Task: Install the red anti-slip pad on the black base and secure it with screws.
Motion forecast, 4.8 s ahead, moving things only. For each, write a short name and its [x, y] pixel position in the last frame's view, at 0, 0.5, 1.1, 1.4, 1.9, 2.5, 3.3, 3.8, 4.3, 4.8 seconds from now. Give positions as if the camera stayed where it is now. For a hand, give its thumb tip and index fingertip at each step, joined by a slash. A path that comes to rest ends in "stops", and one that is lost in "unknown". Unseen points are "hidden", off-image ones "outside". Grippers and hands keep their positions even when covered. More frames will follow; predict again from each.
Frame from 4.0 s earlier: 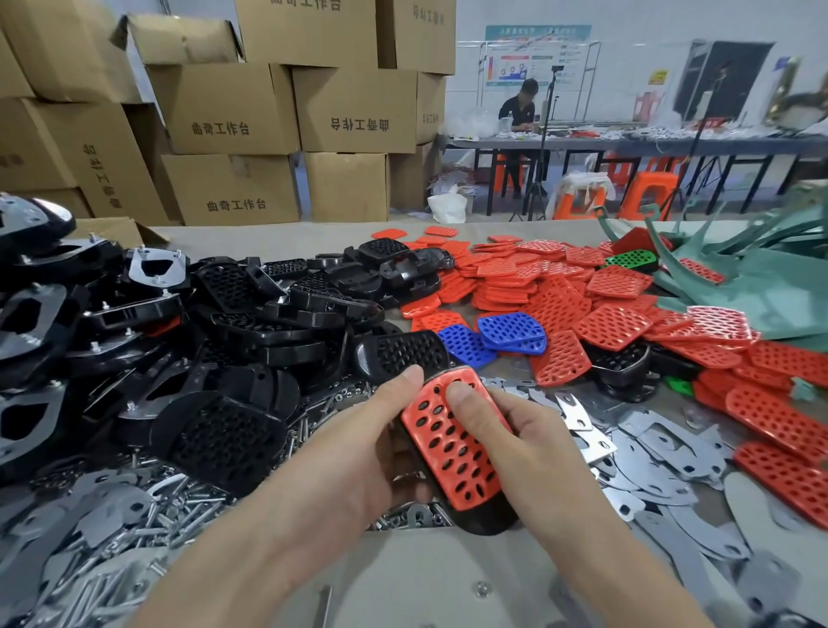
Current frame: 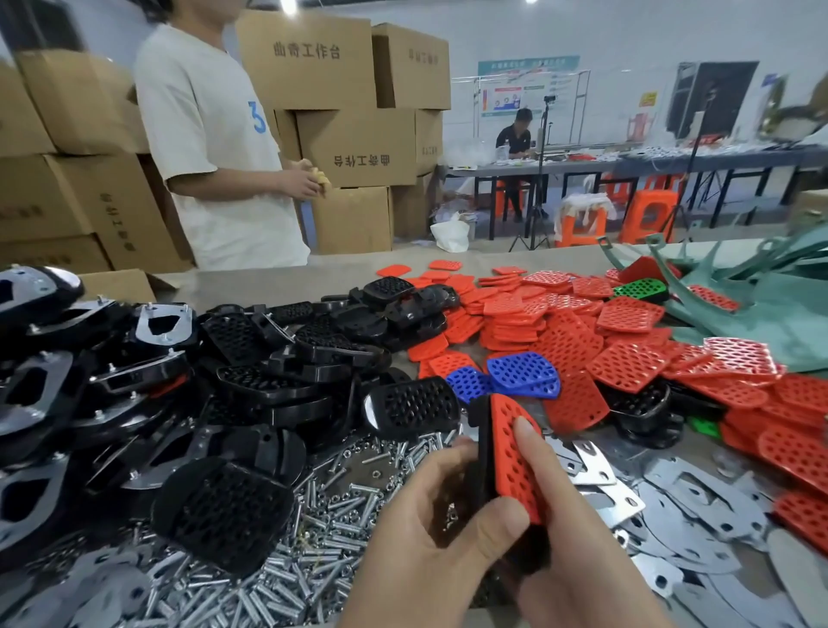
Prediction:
red perforated anti-slip pad: hidden [514, 474] [452, 447] [469, 462] [462, 465] [510, 464] [518, 473] [450, 442] [424, 431] [411, 450]
black plastic pedal base: hidden [493, 495] [456, 470] [468, 476] [460, 478] [503, 489] [513, 495] [451, 459] [438, 444] [435, 458]

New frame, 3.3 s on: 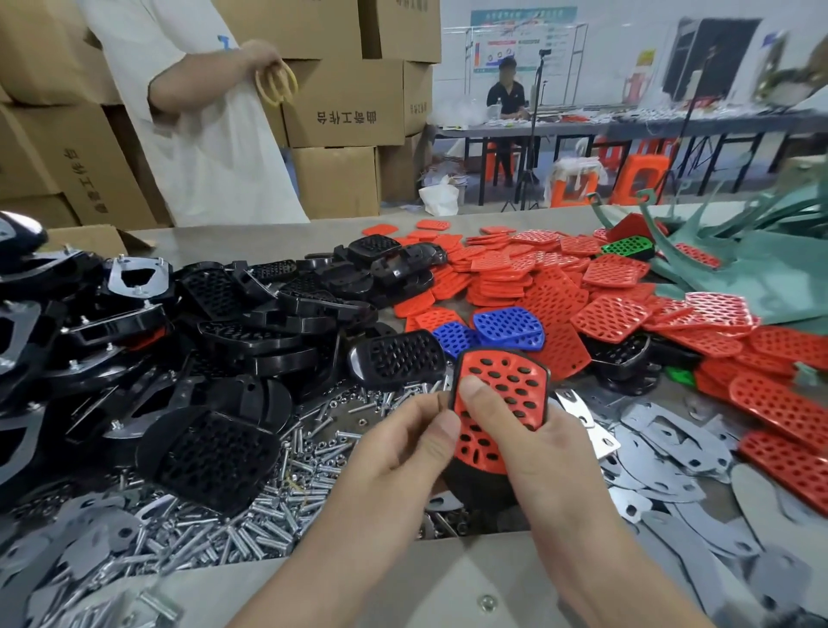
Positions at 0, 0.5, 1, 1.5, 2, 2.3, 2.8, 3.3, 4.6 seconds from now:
red perforated anti-slip pad: [499, 409] [434, 384] [408, 374] [395, 391] [405, 382] [428, 388] [421, 391] [423, 391] [403, 381]
black plastic pedal base: [494, 430] [434, 400] [422, 385] [419, 398] [414, 395] [432, 398] [424, 399] [426, 403] [412, 391]
left hand: [468, 424]/[490, 405] [405, 395]/[436, 402] [410, 382]/[438, 386] [400, 397]/[427, 395] [419, 385]/[438, 392] [448, 423]/[449, 400] [440, 425]/[438, 412] [459, 434]/[454, 399] [416, 393]/[443, 390]
right hand: [470, 391]/[450, 399] [447, 405]/[425, 390] [413, 443]/[404, 406] [412, 449]/[409, 414] [439, 404]/[429, 391] [456, 414]/[444, 401] [447, 418]/[434, 411] [451, 404]/[434, 385] [434, 429]/[432, 384]

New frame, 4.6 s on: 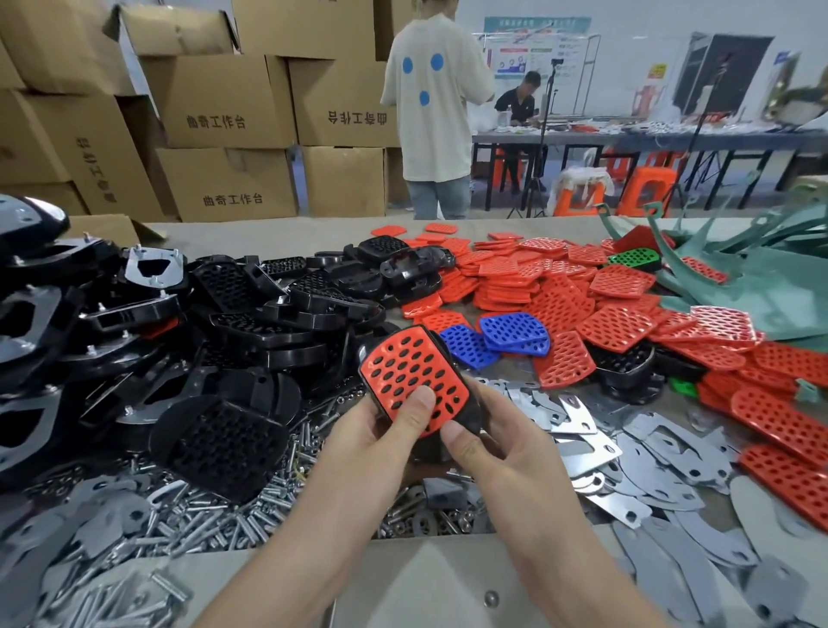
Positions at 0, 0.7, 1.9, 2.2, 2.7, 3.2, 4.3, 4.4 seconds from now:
red perforated anti-slip pad: [414, 379] [407, 388] [430, 411] [431, 408] [462, 388] [465, 393] stops
black plastic pedal base: [422, 390] [419, 398] [431, 425] [432, 428] [457, 403] [458, 411] stops
left hand: [427, 392]/[452, 390] [419, 384]/[446, 397] [434, 451]/[437, 404] [421, 461]/[429, 412] [439, 440]/[435, 385] [454, 450]/[445, 416] [425, 427]/[434, 428] [424, 416]/[427, 431]
right hand: [441, 428]/[441, 384] [440, 434]/[435, 392] [441, 447]/[436, 418] [443, 450]/[438, 420] [450, 411]/[441, 398] [464, 395]/[438, 395] [439, 394]/[422, 392] [436, 395]/[418, 396]

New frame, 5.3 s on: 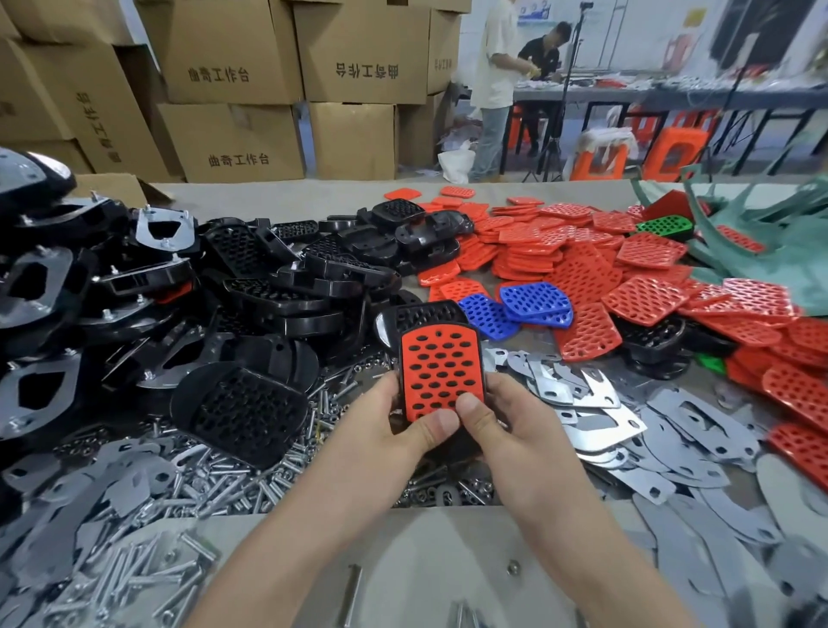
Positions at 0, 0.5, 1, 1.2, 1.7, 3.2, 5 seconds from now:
red perforated anti-slip pad: [442, 373] [444, 373] [443, 371] [446, 372] [448, 366] [445, 366] [401, 348]
black plastic pedal base: [444, 390] [445, 391] [444, 389] [446, 390] [447, 383] [447, 382] [419, 351]
left hand: [449, 410]/[451, 380] [448, 415]/[449, 387] [449, 402]/[459, 382] [446, 403]/[452, 381] [452, 397]/[457, 379] [449, 398]/[458, 387] [407, 341]/[396, 353]
right hand: [458, 396]/[444, 392] [460, 399]/[448, 398] [452, 396]/[442, 382] [452, 401]/[446, 389] [457, 393]/[450, 384] [458, 400]/[451, 384] [408, 412]/[403, 354]

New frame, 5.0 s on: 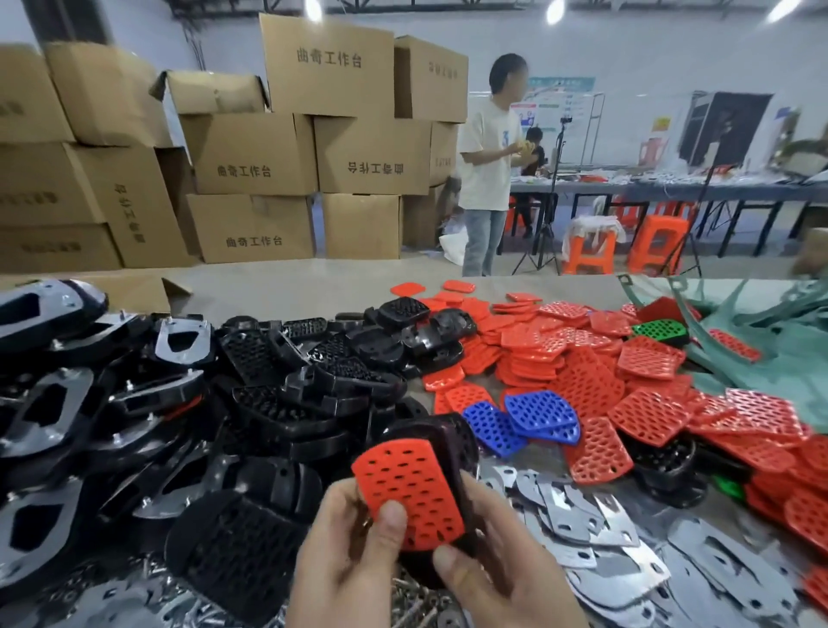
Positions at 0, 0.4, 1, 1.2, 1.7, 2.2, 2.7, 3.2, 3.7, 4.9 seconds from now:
red perforated anti-slip pad: [409, 492] hidden hidden hidden [353, 468] [372, 482] [404, 492] [406, 492] [422, 495] [433, 495]
black plastic pedal base: [427, 496] [347, 446] [375, 334] [380, 317] stops
black plastic pedal base: hidden hidden hidden hidden [460, 433] [466, 497] [472, 500] [473, 497] [469, 504] [457, 515]
right hand: [416, 570]/[411, 498] [370, 492]/[348, 425] unknown

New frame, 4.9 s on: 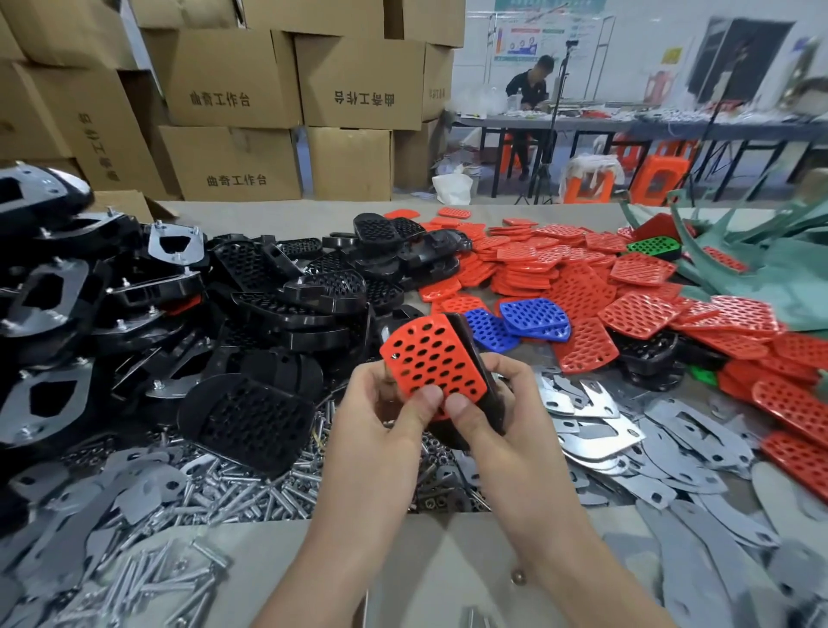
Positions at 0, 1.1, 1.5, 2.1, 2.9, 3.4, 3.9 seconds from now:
red perforated anti-slip pad: [433, 363] [444, 385] [437, 392] [442, 401] [447, 381] [456, 364] [522, 342]
black plastic pedal base: [455, 379] [444, 399] [437, 405] [446, 414] [450, 396] [458, 380] [518, 354]
left hand: [434, 385]/[424, 374] [413, 350]/[449, 370] [392, 355]/[447, 383] [429, 367]/[439, 390] [428, 381]/[449, 385] [417, 374]/[451, 376] [445, 422]/[440, 414]
right hand: [447, 401]/[462, 367] [449, 402]/[435, 392] [440, 402]/[426, 394] [456, 387]/[436, 369] [472, 381]/[440, 360] [466, 391]/[452, 355] [508, 369]/[506, 339]

